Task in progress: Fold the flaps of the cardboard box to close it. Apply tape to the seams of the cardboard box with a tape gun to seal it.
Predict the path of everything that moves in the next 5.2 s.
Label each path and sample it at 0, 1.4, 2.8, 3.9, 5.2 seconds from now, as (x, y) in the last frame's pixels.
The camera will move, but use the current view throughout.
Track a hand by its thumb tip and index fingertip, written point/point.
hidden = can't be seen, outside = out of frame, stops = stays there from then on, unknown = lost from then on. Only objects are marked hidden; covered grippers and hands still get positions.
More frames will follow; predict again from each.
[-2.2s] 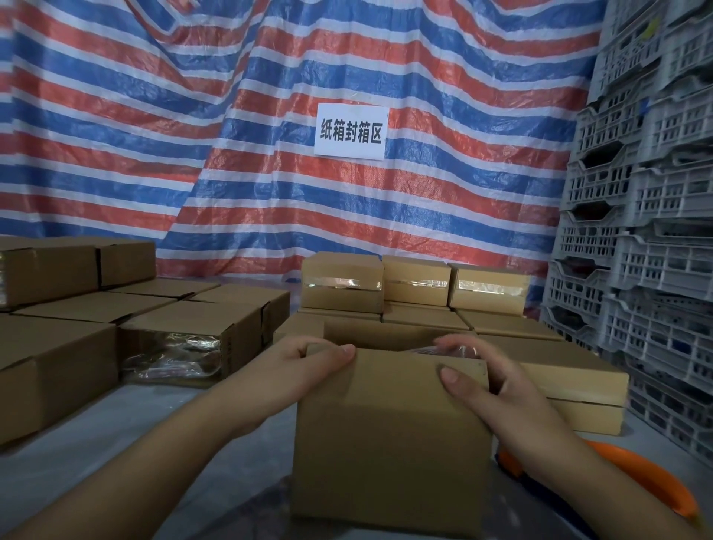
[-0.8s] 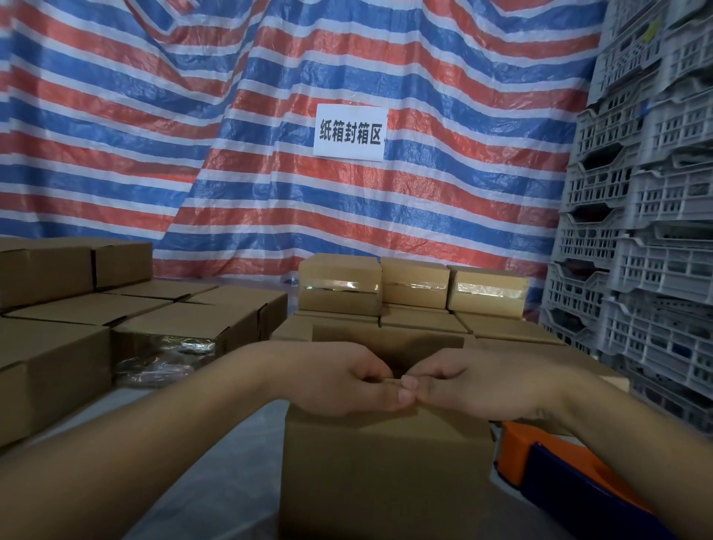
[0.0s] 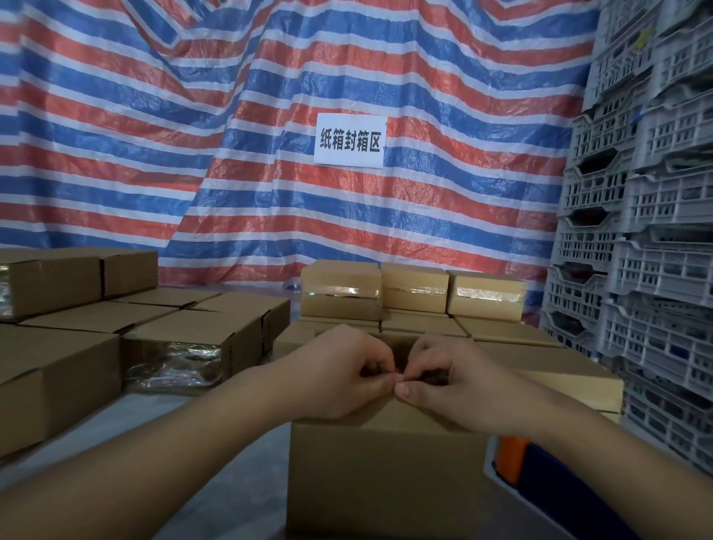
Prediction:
orange and blue tape gun: (557, 484) (557, 484) (557, 484) (586, 501) (399, 336)
left hand: (403, 379)/(399, 386) (390, 376)/(392, 386) (396, 379)/(394, 369) (436, 422)/(410, 373) (309, 271)/(343, 327)
right hand: (394, 386)/(393, 395) (389, 381)/(383, 375) (407, 391)/(420, 418) (522, 458)/(574, 491) (399, 276)/(398, 311)

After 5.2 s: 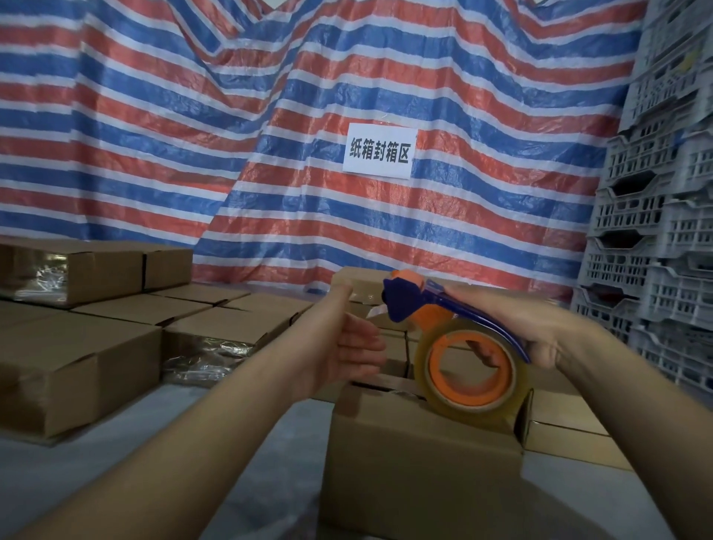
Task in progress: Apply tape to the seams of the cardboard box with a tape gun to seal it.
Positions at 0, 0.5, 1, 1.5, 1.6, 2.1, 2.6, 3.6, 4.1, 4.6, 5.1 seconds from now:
brown cardboard box: (423, 462) (423, 462) (423, 462) (423, 462) (423, 462) (423, 462) (431, 474) (431, 470) (454, 480) (465, 472) (443, 465)
orange and blue tape gun: (459, 351) (477, 354) (483, 359) (478, 368) (471, 372) (447, 375) (446, 375) (486, 374) (573, 411) (639, 437) (683, 439)
left hand: (355, 280)/(383, 336) (389, 302)/(383, 317) (366, 325)/(369, 330) (335, 336)/(334, 343) (323, 356)/(322, 364) (325, 393)/(320, 407) (338, 402)/(343, 431) (364, 371)/(359, 393) (442, 384)/(434, 372) (464, 447)/(429, 361) (542, 473)/(503, 376)
right hand: (444, 291)/(436, 324) (437, 287)/(435, 315) (440, 296)/(438, 320) (429, 307)/(430, 324) (417, 311)/(424, 330) (394, 320)/(414, 341) (391, 324)/(406, 341) (421, 324)/(447, 350) (483, 353)/(486, 365) (550, 377)/(566, 411) (588, 380)/(580, 409)

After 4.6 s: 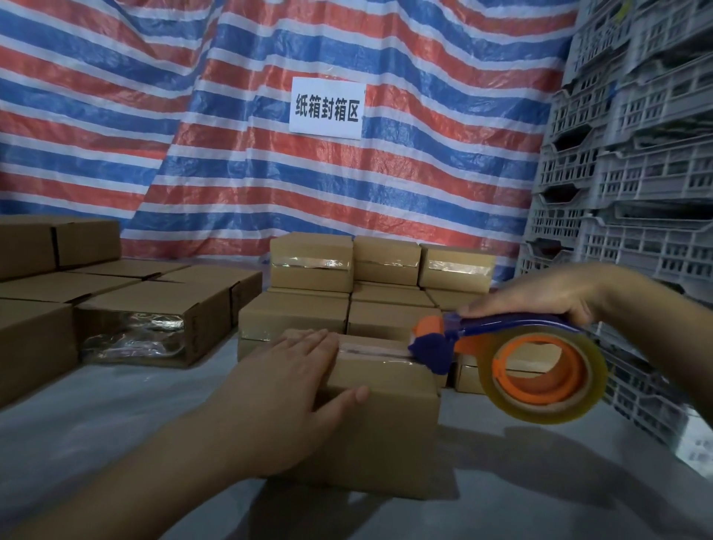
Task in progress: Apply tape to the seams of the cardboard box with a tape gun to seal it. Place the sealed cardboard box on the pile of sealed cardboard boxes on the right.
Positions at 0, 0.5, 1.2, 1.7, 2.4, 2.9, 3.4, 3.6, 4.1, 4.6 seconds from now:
brown cardboard box: (356, 414) (352, 411) (356, 417) (349, 418) (345, 414) (342, 420) (363, 348) (381, 285) (341, 391) (339, 404)
orange and blue tape gun: (518, 363) (551, 360) (596, 395) (517, 435) (541, 432) stops
left hand: (368, 391)/(349, 315) (448, 409)/(422, 323) (448, 415)/(446, 347) (448, 412)/(440, 347) (440, 420)/(430, 331) (255, 341)/(262, 328) (296, 291)/(305, 273) (320, 226)/(315, 221) (285, 338)/(295, 335) (388, 363)/(380, 307)
right hand: (461, 319)/(481, 351) (493, 318)/(494, 349) (516, 395)/(551, 369) (476, 413)/(521, 428) (428, 358)/(413, 373) (387, 430)/(430, 346) (411, 352)/(452, 292) (422, 287)/(505, 232) (372, 421)/(449, 330) (380, 343)/(392, 290)

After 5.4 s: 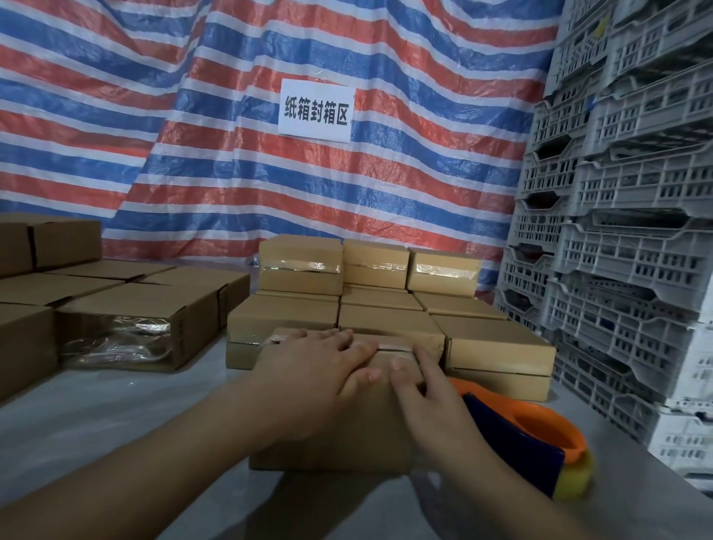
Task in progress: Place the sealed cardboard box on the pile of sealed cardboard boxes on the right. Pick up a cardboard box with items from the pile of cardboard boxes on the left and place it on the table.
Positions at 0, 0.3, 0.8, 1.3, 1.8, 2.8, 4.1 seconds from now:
brown cardboard box: (338, 406) (339, 405) (336, 402) (389, 267) (408, 262) (387, 279) (385, 274)
left hand: (375, 369)/(379, 336) (378, 368)/(372, 326) (295, 375)/(281, 332) (342, 198)/(329, 238) (378, 236)/(379, 241) (386, 265)/(363, 253) (182, 295)/(174, 320)
right hand: (386, 357)/(398, 334) (389, 371)/(390, 346) (386, 375)/(403, 335) (438, 233)/(428, 248) (433, 233)/(431, 251) (423, 255)/(409, 262) (204, 311)/(195, 339)

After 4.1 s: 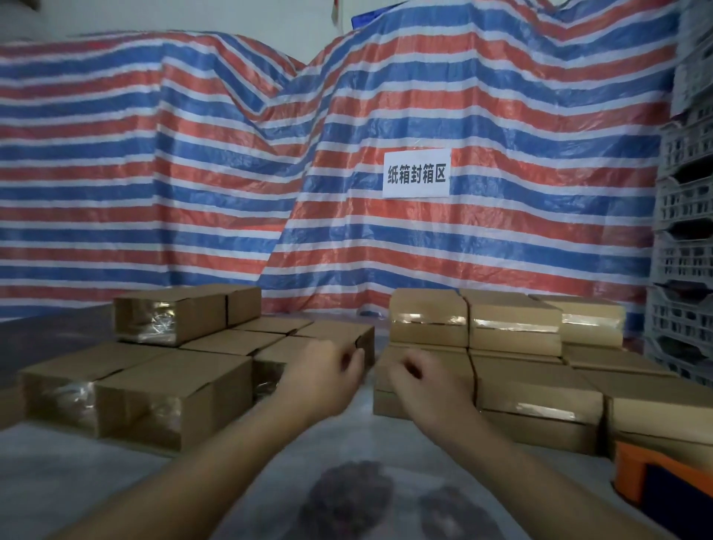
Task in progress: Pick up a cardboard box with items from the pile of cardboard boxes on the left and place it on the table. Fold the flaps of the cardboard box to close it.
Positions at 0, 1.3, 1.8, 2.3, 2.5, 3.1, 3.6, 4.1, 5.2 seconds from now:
brown cardboard box: (169, 315) (202, 302) (323, 309) (493, 444) (502, 443) (521, 446) (517, 445) (520, 442) (509, 465)
left hand: (362, 351)/(356, 371) (245, 252)/(233, 253) (327, 195)/(316, 228) (407, 375)/(429, 388) (413, 376)/(438, 388) (450, 401)/(468, 391) (440, 399)/(453, 381) (441, 376)/(451, 378) (453, 386)/(457, 397)
right hand: (385, 365)/(386, 388) (207, 312)/(236, 252) (346, 312)/(382, 260) (523, 457)/(523, 393) (547, 415)/(536, 385) (585, 415)/(555, 367) (558, 424)/(532, 411) (577, 394)/(540, 414) (543, 405)/(533, 406)

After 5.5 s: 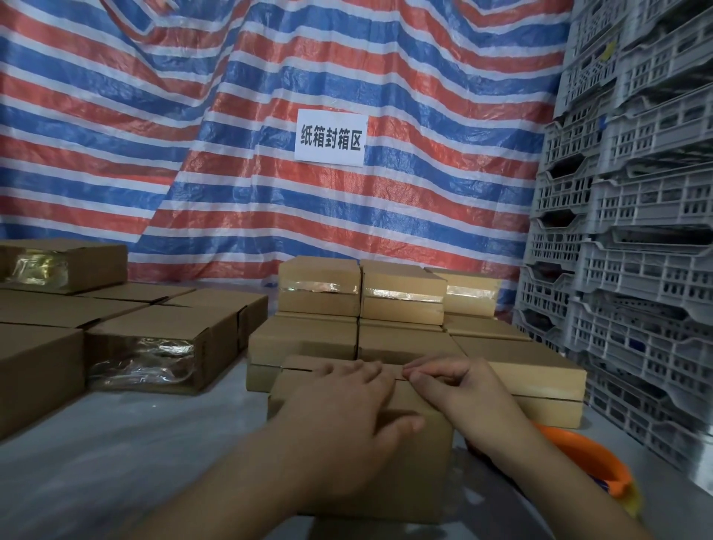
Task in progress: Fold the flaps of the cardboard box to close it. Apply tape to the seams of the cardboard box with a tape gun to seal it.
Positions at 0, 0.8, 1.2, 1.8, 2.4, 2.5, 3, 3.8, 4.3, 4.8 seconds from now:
orange and blue tape gun: (590, 465) (513, 419) (408, 312) (376, 324) (415, 328) (413, 332) (380, 339) (375, 341) (400, 338) (509, 382)
left hand: (421, 411)/(404, 351) (410, 414)/(401, 355) (355, 326)/(372, 343) (314, 286)/(323, 321) (293, 336)/(293, 327) (288, 333)/(293, 325) (248, 368)/(254, 373) (278, 355)/(294, 357) (322, 388)/(308, 348) (368, 375)/(330, 337)
right hand: (406, 374)/(396, 374) (493, 403)/(523, 433) (411, 252)/(403, 277) (363, 277)/(366, 298) (387, 284)/(389, 310) (385, 291)/(388, 315) (333, 306)/(356, 326) (334, 309)/(352, 324) (358, 304)/(391, 330) (451, 335)/(477, 374)

